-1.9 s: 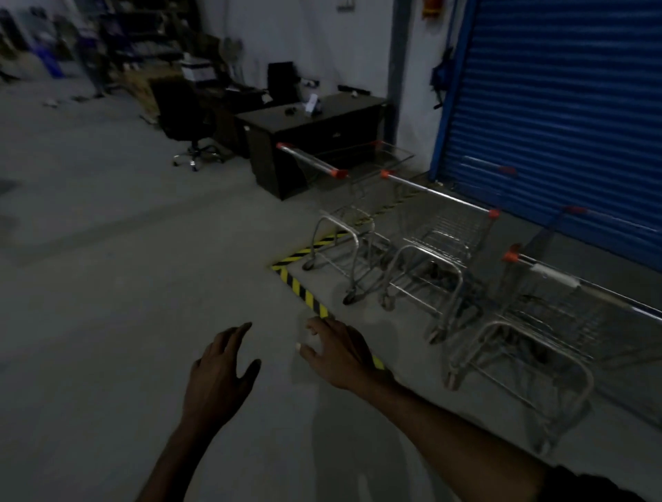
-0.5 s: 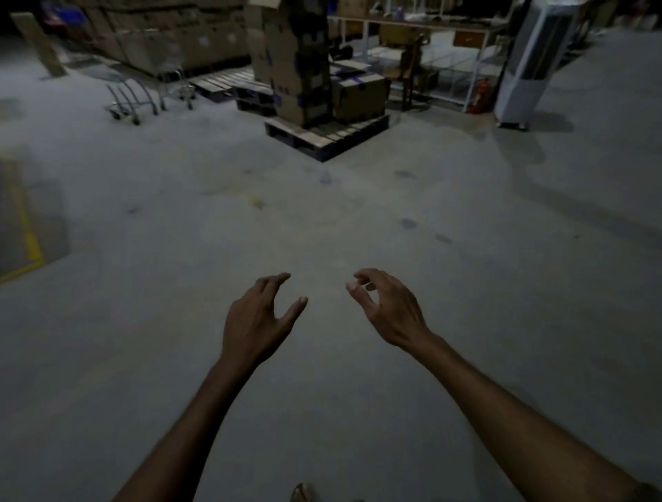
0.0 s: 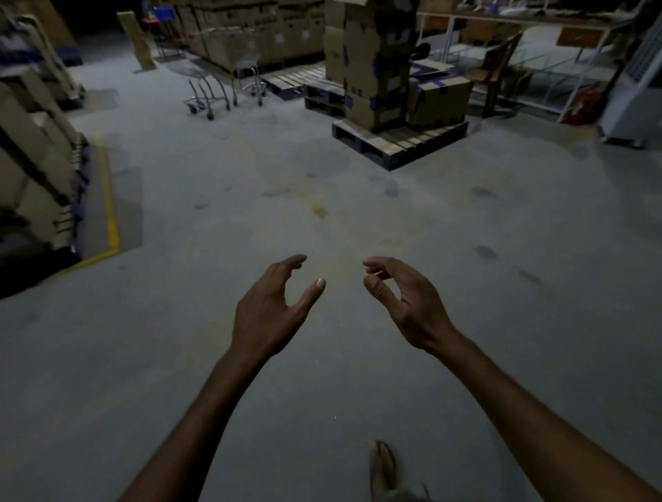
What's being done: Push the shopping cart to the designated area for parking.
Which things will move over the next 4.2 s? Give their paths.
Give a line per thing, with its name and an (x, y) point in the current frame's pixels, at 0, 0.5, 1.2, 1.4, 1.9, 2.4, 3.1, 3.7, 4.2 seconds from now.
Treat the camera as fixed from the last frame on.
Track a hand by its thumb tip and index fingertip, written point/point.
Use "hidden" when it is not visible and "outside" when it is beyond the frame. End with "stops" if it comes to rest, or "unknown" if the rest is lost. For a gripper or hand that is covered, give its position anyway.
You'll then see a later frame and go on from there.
left hand: (324, 280)/(306, 253) (273, 164)/(261, 156) (223, 105)/(213, 97) (218, 98)/(208, 87) (211, 74)/(209, 81) (195, 63)/(192, 63) (179, 58)/(173, 51) (172, 46)/(169, 48) (163, 28)/(163, 34)
right hand: (372, 275)/(366, 262) (301, 156)/(300, 153) (243, 114)/(249, 111) (238, 112)/(244, 107) (225, 64)/(225, 72) (211, 69)/(214, 78) (188, 55)/(191, 51) (177, 37)/(180, 44) (174, 37)/(177, 45)

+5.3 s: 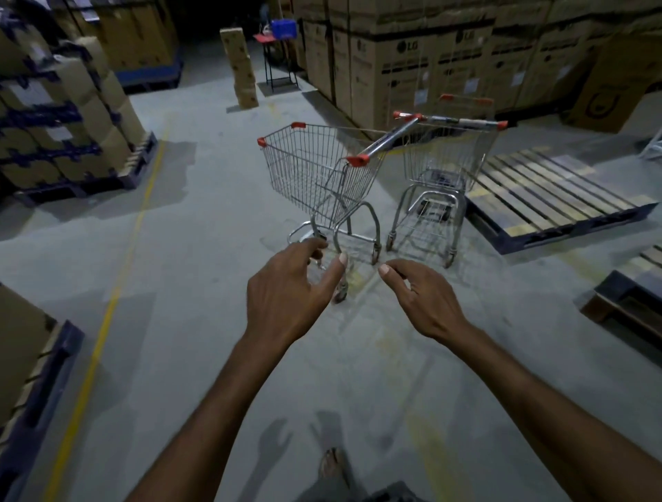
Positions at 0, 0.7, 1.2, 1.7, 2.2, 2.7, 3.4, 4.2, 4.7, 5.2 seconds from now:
metal shopping cart with red corners: (323, 194) (323, 194) (353, 117) (344, 128) (350, 125) (343, 130) (320, 162) (313, 207) (321, 292) (338, 450)
left hand: (340, 246)/(324, 236) (353, 137)/(343, 138) (382, 135)/(376, 125) (383, 151)/(380, 136) (382, 142)/(374, 145) (371, 142)/(349, 151) (344, 202)/(314, 195) (370, 243)/(328, 244) (401, 316)/(352, 332) (428, 419)/(385, 476)
right hand: (385, 259)/(380, 268) (386, 121)/(380, 132) (393, 128)/(398, 116) (388, 135)/(388, 121) (384, 139)/(391, 141) (373, 153)/(362, 141) (362, 191)/(336, 183) (367, 219)/(334, 223) (383, 274)/(347, 288) (387, 360)/(352, 400)

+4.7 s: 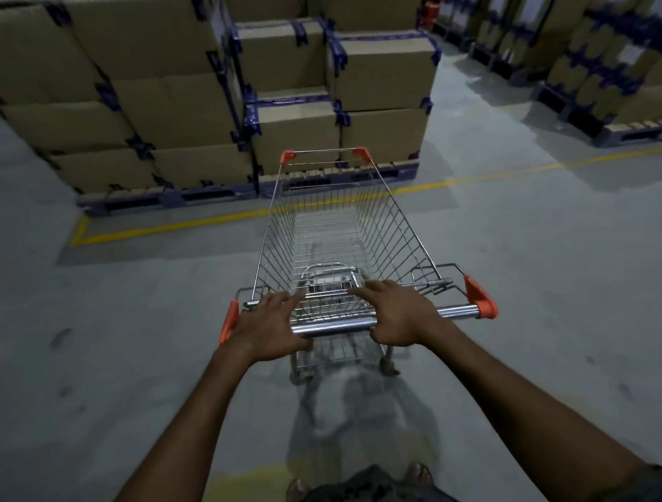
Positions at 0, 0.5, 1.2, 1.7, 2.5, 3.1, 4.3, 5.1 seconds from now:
metal shopping cart with red corners: (331, 246) (200, 251) (81, 216) (14, 198) outside outside outside outside
left hand: (316, 340)/(303, 286) (213, 335)/(193, 293) (119, 269)/(88, 254) (52, 239)/(23, 233) outside outside outside outside
right hand: (375, 331)/(350, 283) (268, 310)/(244, 278) (163, 243)/(142, 229) (101, 216)/(79, 206) outside outside outside outside

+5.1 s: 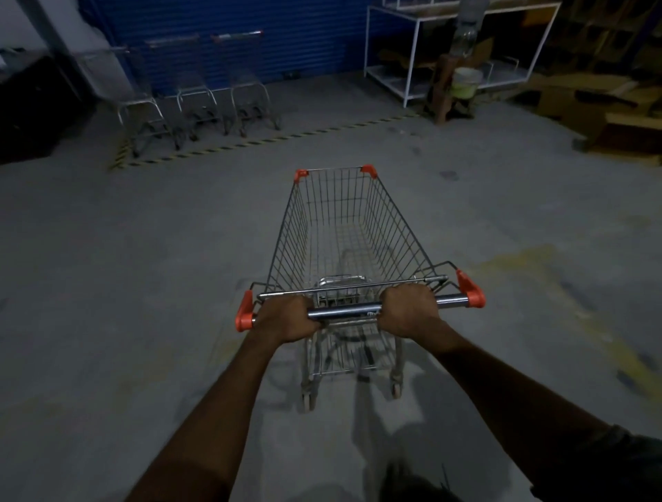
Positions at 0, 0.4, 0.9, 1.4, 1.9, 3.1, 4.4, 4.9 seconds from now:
metal shopping cart with red corners: (341, 259) (339, 205) (327, 161) (322, 131) (322, 107) (317, 73) (302, 53) (291, 49)
left hand: (329, 316)/(311, 310) (333, 219)/(318, 219) (321, 159)/(314, 156) (311, 120)/(306, 119) (314, 89)/(305, 93) (315, 49)/(311, 49) (293, 32)/(290, 34) (285, 31)/(282, 28)
right hand: (383, 308)/(392, 304) (377, 215)/(384, 214) (353, 156)/(356, 152) (338, 110)/(342, 112) (333, 88)/(345, 88) (333, 56)/(335, 59) (305, 32)/(305, 31) (297, 27)/(299, 28)

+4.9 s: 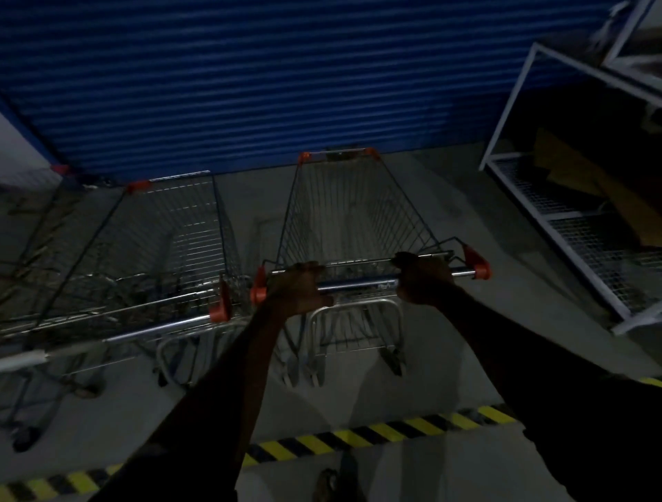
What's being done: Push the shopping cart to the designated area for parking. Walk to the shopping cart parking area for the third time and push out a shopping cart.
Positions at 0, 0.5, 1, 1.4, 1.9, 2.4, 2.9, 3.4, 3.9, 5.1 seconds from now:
metal shopping cart with red corners: (350, 240) (331, 219) (328, 215) (330, 231) (330, 231) (330, 231) (330, 231) hidden hidden hidden
left hand: (335, 301)/(323, 265) (316, 264)/(307, 239) (310, 285)/(299, 244) (316, 311)/(305, 269) (378, 379)/(374, 320) outside/(507, 484) outside unknown
right hand: (397, 283)/(398, 265) (375, 245)/(371, 233) (371, 260)/(370, 223) (383, 275)/(388, 235) (453, 361)/(476, 321) outside outside unknown

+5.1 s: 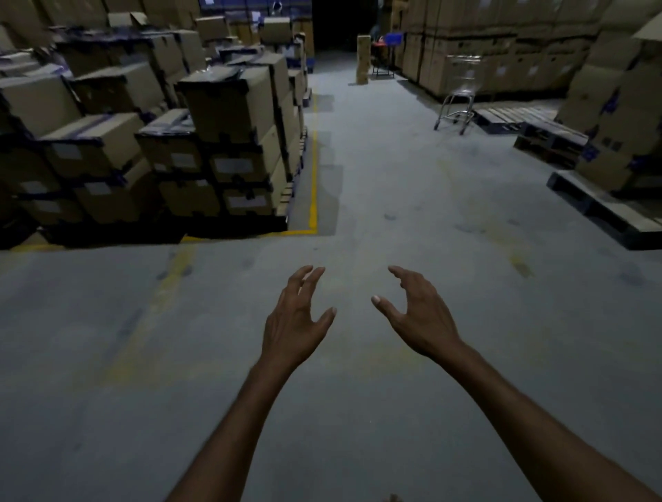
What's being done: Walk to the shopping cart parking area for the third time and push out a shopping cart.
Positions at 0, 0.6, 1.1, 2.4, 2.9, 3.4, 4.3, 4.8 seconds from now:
left hand: (337, 303)/(324, 261) (383, 190)/(378, 167) (417, 142)/(415, 126) (435, 71)/(433, 69) (436, 73)/(433, 76) (434, 67)/(432, 67) (448, 54)/(446, 54) (450, 52)/(449, 51)
right hand: (378, 290)/(394, 261) (411, 182)/(422, 170) (436, 140)/(444, 135) (444, 74)/(442, 83) (447, 70)/(445, 74) (441, 67)/(442, 69) (453, 53)/(455, 54) (455, 53)/(456, 53)

